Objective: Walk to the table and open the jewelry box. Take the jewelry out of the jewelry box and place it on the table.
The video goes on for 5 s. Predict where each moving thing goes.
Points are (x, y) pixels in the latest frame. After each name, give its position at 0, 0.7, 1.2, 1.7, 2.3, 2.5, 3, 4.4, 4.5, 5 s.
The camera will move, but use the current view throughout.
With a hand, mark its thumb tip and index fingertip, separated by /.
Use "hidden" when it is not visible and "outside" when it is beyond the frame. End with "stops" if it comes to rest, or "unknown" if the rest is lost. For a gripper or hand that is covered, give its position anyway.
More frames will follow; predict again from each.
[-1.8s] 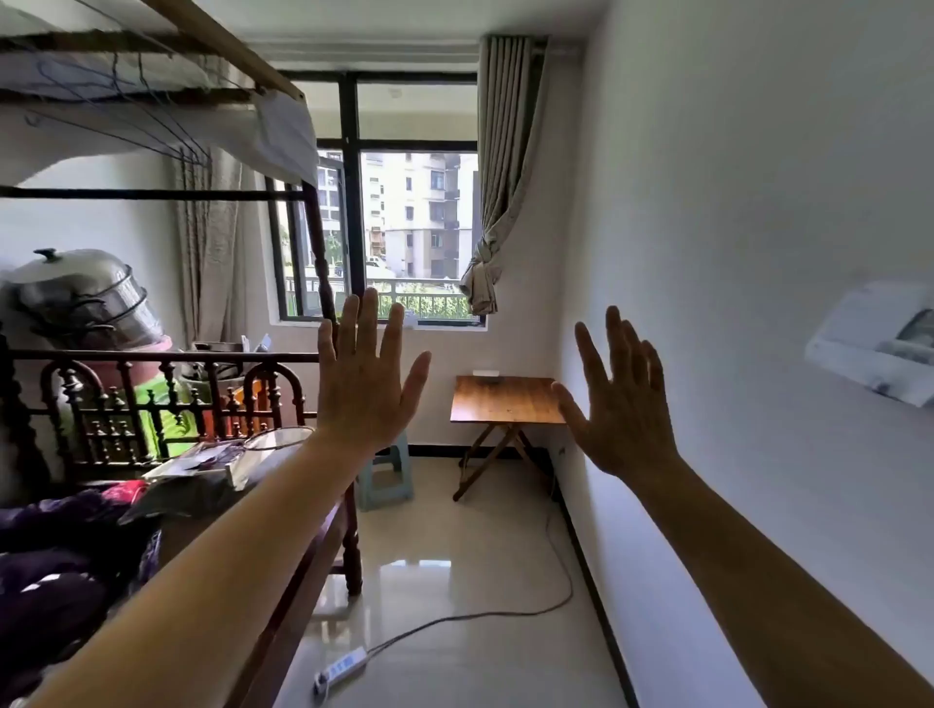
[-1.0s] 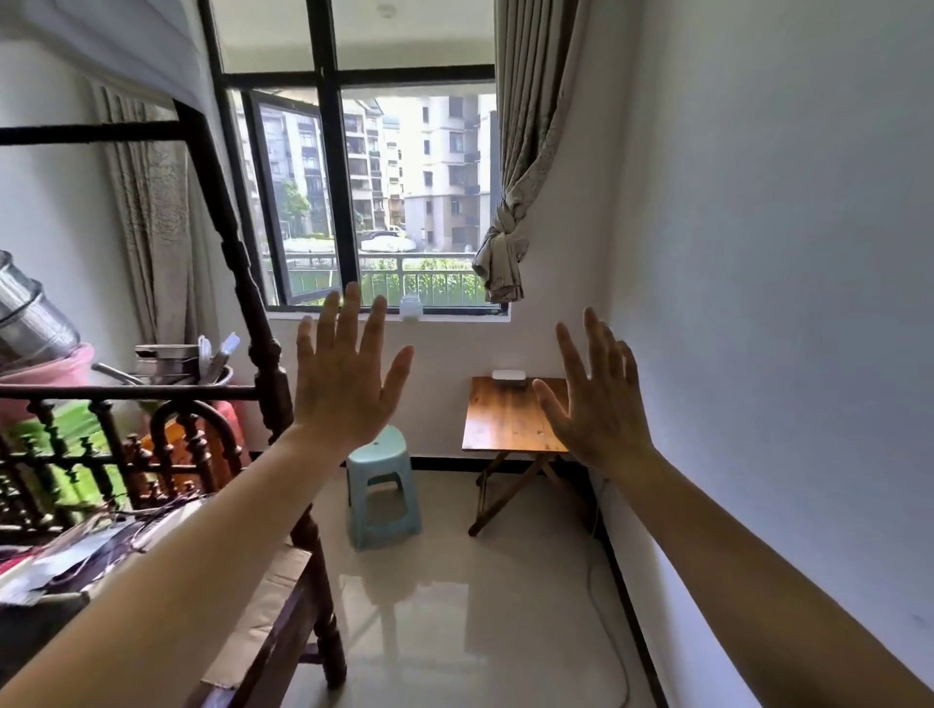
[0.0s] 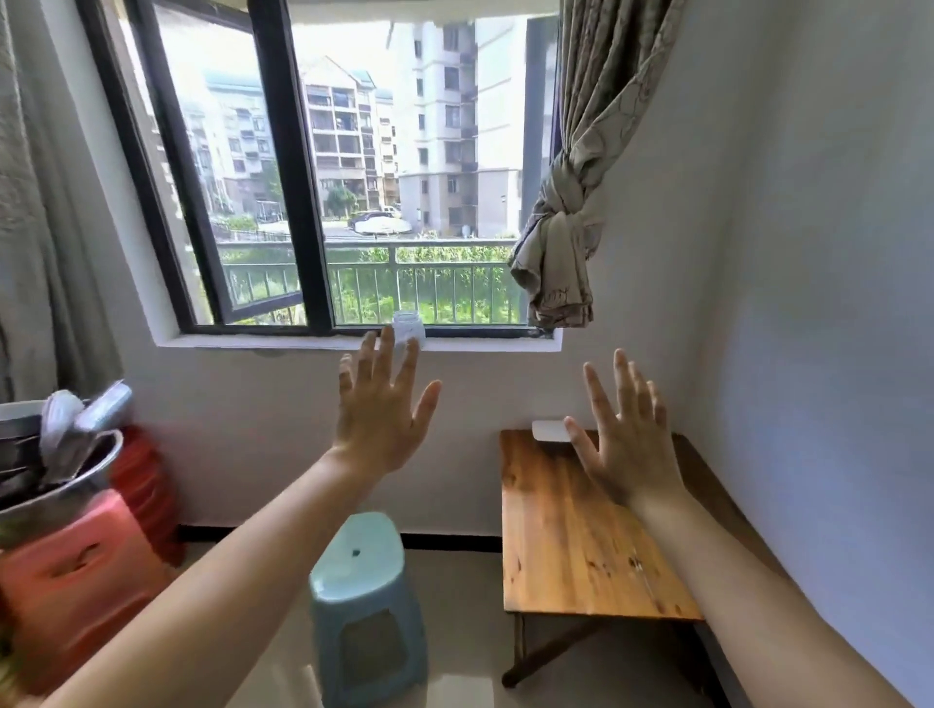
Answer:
clear plastic jewelry box with white lid: (552, 434) (552, 434) (552, 434) (552, 434) (558, 430) (559, 432) (559, 446) (540, 475) stops
left hand: (435, 383)/(411, 339) (481, 312)/(477, 295) (538, 370)/(540, 360) (562, 391)/(564, 388) (552, 427)/(550, 418) (548, 428)/(546, 419) (544, 437)/(554, 437) (546, 448)/(548, 454) (547, 452)/(546, 459) (549, 471)/(560, 468)
right hand: (566, 422)/(589, 365) (547, 341)/(567, 314) (602, 389)/(633, 374) (610, 409)/(639, 405) (578, 443)/(597, 444) (574, 445)/(591, 442) (567, 461)/(583, 457) (537, 498)/(556, 493) (537, 498)/(556, 492) (563, 481)/(569, 482)

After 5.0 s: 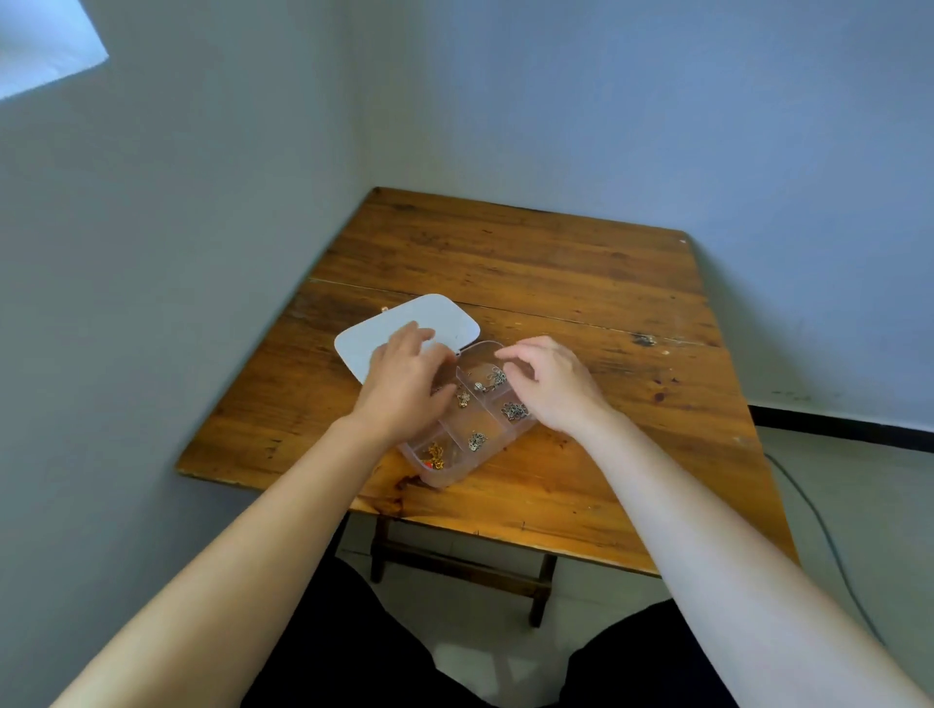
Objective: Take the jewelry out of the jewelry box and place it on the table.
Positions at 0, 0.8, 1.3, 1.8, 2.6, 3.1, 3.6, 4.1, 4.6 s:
thin chain with pale flower charm: (463, 397) (462, 397) (448, 334) (581, 341) (609, 454) stops
silver chain with round pale-blue pendant: (492, 381) (485, 384) (531, 312) (670, 363) hidden hidden (659, 429) stops
small chunky silver jewelry piece: (476, 441) (476, 441) (476, 441) (476, 441) (476, 441) (474, 434) (472, 428) (471, 421) (528, 311)
silver necklace with small pendant: (514, 412) (514, 412) (514, 412) (514, 412) (514, 412) (514, 412) (514, 404) (515, 397) (636, 347)
left hand: (452, 383)/(450, 357) (443, 388)/(445, 380) (430, 306)/(447, 311) (572, 299)/(583, 292) (537, 360)/(549, 360) (482, 434)/(480, 439) (473, 426)/(479, 428) (474, 405)/(481, 404) (526, 296)/(528, 273)
right hand: (509, 363)/(496, 355) (506, 377)/(507, 390) (562, 281)/(552, 284) (690, 332)/(678, 332) (671, 376)/(663, 381) (585, 382)/(586, 368) (518, 401)/(518, 390) (526, 381)/(517, 386) (644, 306)/(648, 284)

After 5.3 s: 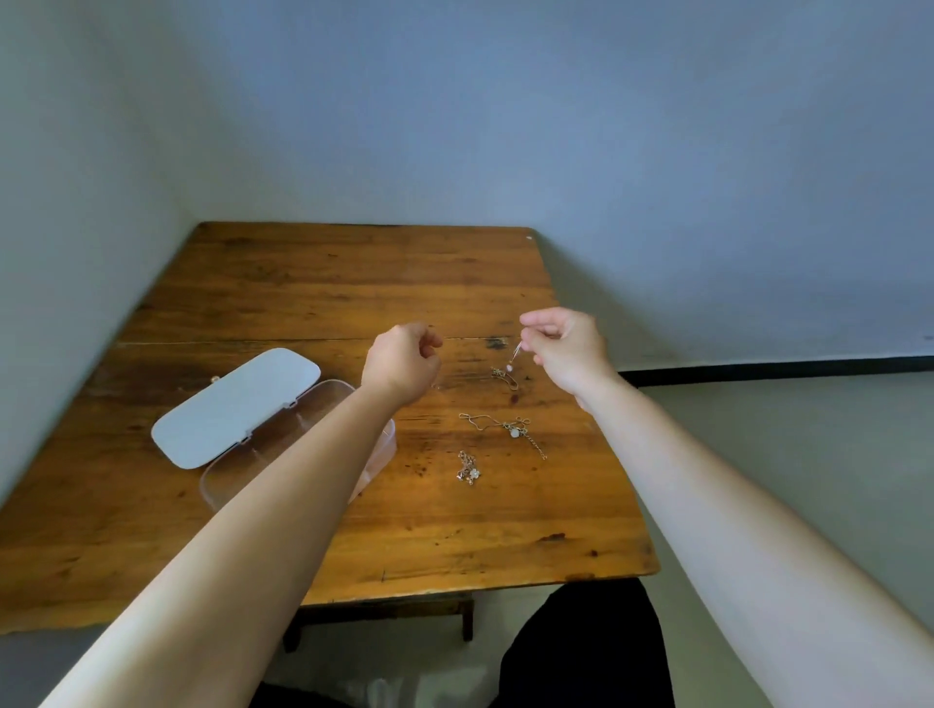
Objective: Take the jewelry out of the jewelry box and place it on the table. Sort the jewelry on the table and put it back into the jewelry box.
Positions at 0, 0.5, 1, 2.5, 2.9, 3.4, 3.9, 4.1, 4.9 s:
gold chain with red charm: (273, 530) (273, 530) (273, 530) (314, 439) (486, 411) (544, 494) stops
silver necklace with small pendant: (511, 366) (513, 385) (513, 385) (513, 385) (513, 385) (513, 385) (513, 385) (513, 385) (532, 401)
left hand: (427, 353)/(437, 342) (403, 359)/(408, 349) (201, 448)/(170, 424) (209, 466)/(202, 446) (311, 430)/(289, 404) (461, 535)/(439, 475) (464, 485)/(451, 441) (449, 437)/(453, 397) (419, 412)/(434, 401)
right hand: (529, 331)/(520, 319) (532, 361)/(516, 347) (331, 453)/(312, 446) (324, 430)/(317, 426) (499, 399)/(492, 392) (552, 477)/(542, 461) (553, 449)/(552, 420) (552, 417)/(553, 391) (540, 401)/(535, 402)

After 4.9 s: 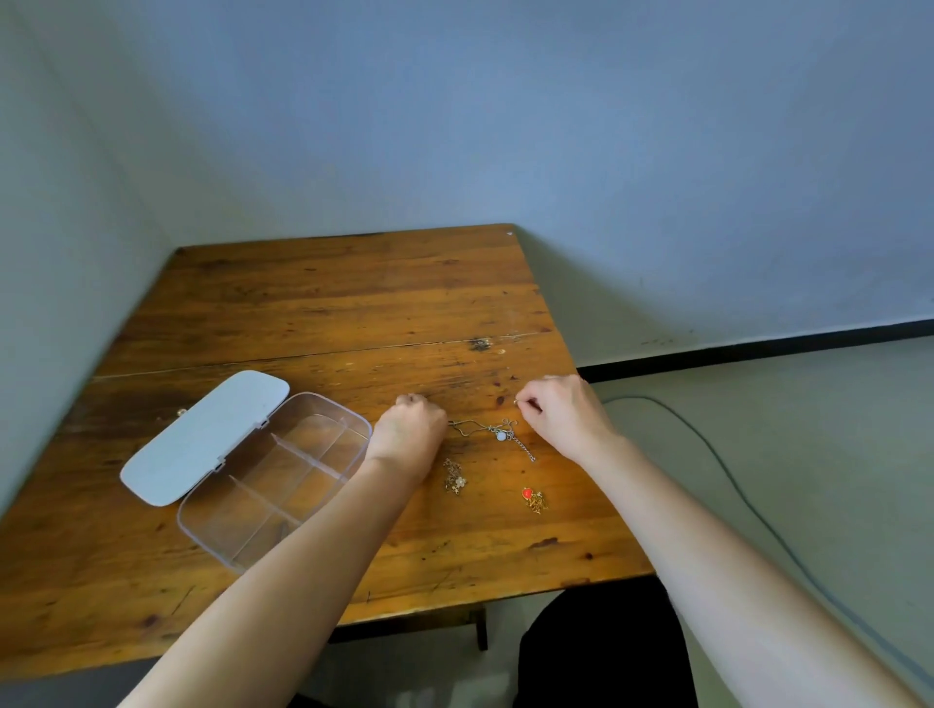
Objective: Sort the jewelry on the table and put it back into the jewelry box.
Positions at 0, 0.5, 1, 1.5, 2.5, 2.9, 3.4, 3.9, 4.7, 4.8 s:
thin chain with pale flower charm: (454, 477) (454, 477) (454, 477) (454, 477) (454, 477) (454, 477) (454, 477) (454, 477) (428, 474) (419, 473)
silver chain with round pale-blue pendant: (501, 435) (501, 435) (501, 435) (501, 435) (501, 435) (501, 435) (501, 435) (501, 435) (456, 428) (457, 429)
small chunky silver jewelry piece: (413, 399) (345, 415) (223, 445) (239, 527) (272, 544) stops
silver necklace with small pendant: (517, 401) (535, 395) (418, 371) (280, 411) (338, 462) (336, 411) (352, 452) stops
left hand: (400, 422)/(417, 410) (410, 394)/(411, 384) (235, 398)/(225, 392) (231, 492)/(226, 481) (239, 517)/(240, 507) (240, 515)/(241, 503) (257, 494)/(261, 480) (465, 480)/(444, 450) (432, 461)/(434, 460) (427, 465)/(432, 462)
right hand: (525, 401)/(520, 403) (540, 366)/(535, 356) (426, 295)/(413, 280) (275, 307)/(253, 299) (351, 438)/(333, 437) (324, 371)/(313, 365) (380, 404)/(366, 403) (528, 431)/(528, 408) (462, 430)/(464, 438) (464, 430)/(468, 445)

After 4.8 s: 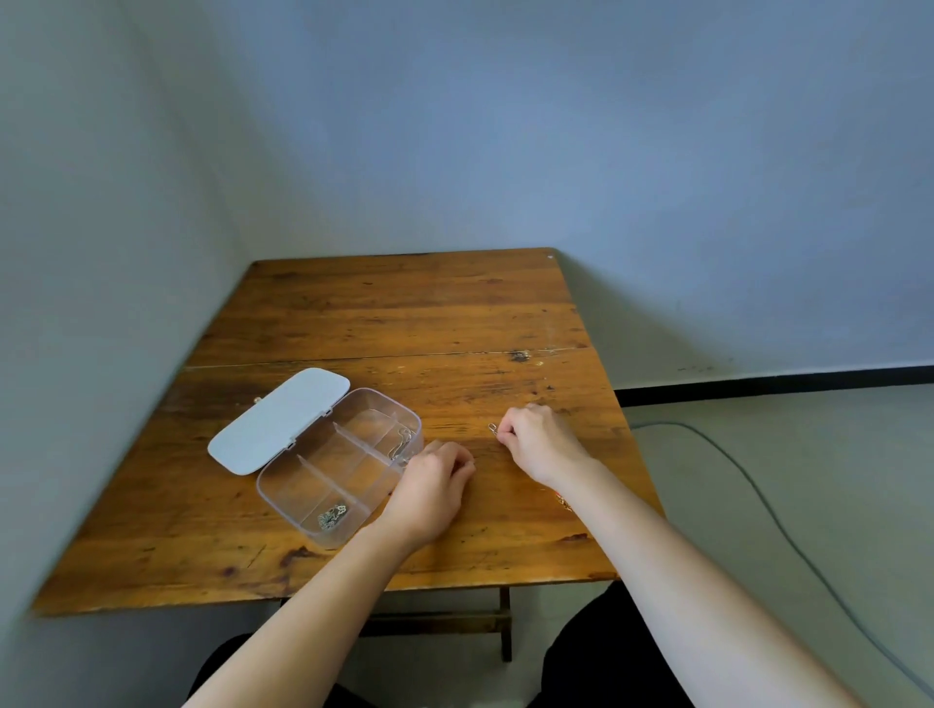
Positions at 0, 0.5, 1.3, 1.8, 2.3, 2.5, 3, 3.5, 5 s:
gold chain with red charm: (563, 502) (563, 502) (563, 502) (563, 502) (563, 502) (563, 502) (563, 502) (556, 492) (505, 330)
thin chain with pale flower charm: (461, 466) (353, 452) (368, 490) stops
silver chain with round pale-blue pendant: (496, 429) (454, 418) (364, 395) (340, 451) stops
left hand: (469, 458)/(473, 456) (353, 447)/(356, 439) (277, 494)/(255, 473) (259, 496)/(266, 476) (270, 492)/(255, 468) (300, 475)/(282, 444) (475, 521)/(474, 483) (474, 522)/(473, 485) (495, 417)/(482, 400)
right hand: (503, 431)/(506, 446) (481, 469)/(483, 461) (364, 383)/(358, 374) (337, 437)/(321, 439) (388, 429)/(369, 423) (451, 435)/(437, 420) (565, 497)/(581, 460) (555, 493)/(559, 489) (526, 346)/(529, 329)

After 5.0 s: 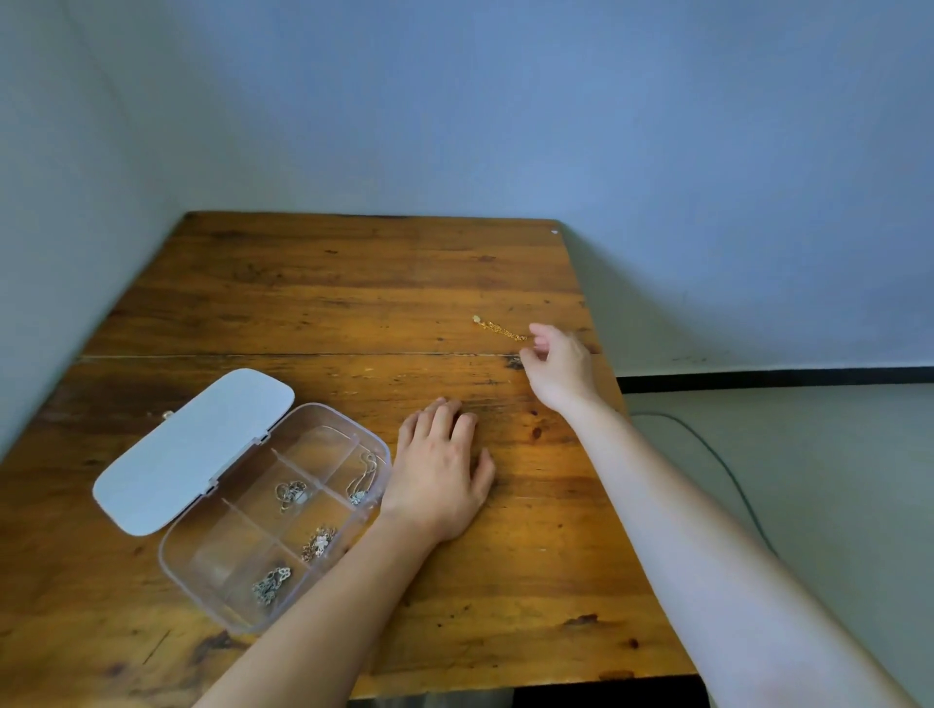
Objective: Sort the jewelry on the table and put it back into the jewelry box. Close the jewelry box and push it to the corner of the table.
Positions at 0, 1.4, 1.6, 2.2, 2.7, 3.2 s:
clear plastic jewelry box with white lid: (273, 511) (281, 503) (277, 504) (271, 528) (280, 498) (101, 441)
gold chain with red charm: (502, 330) (478, 356) stops
left hand: (486, 448)/(470, 420) (62, 469)/(65, 468) (51, 474)/(41, 463) (153, 552)/(173, 494) (265, 610)/(263, 515) (154, 498)/(112, 444)
right hand: (526, 350)/(530, 327) (297, 573)/(379, 438) (296, 575)/(377, 439) (320, 562)/(367, 445) (370, 533)/(386, 439) (352, 530)/(354, 479)

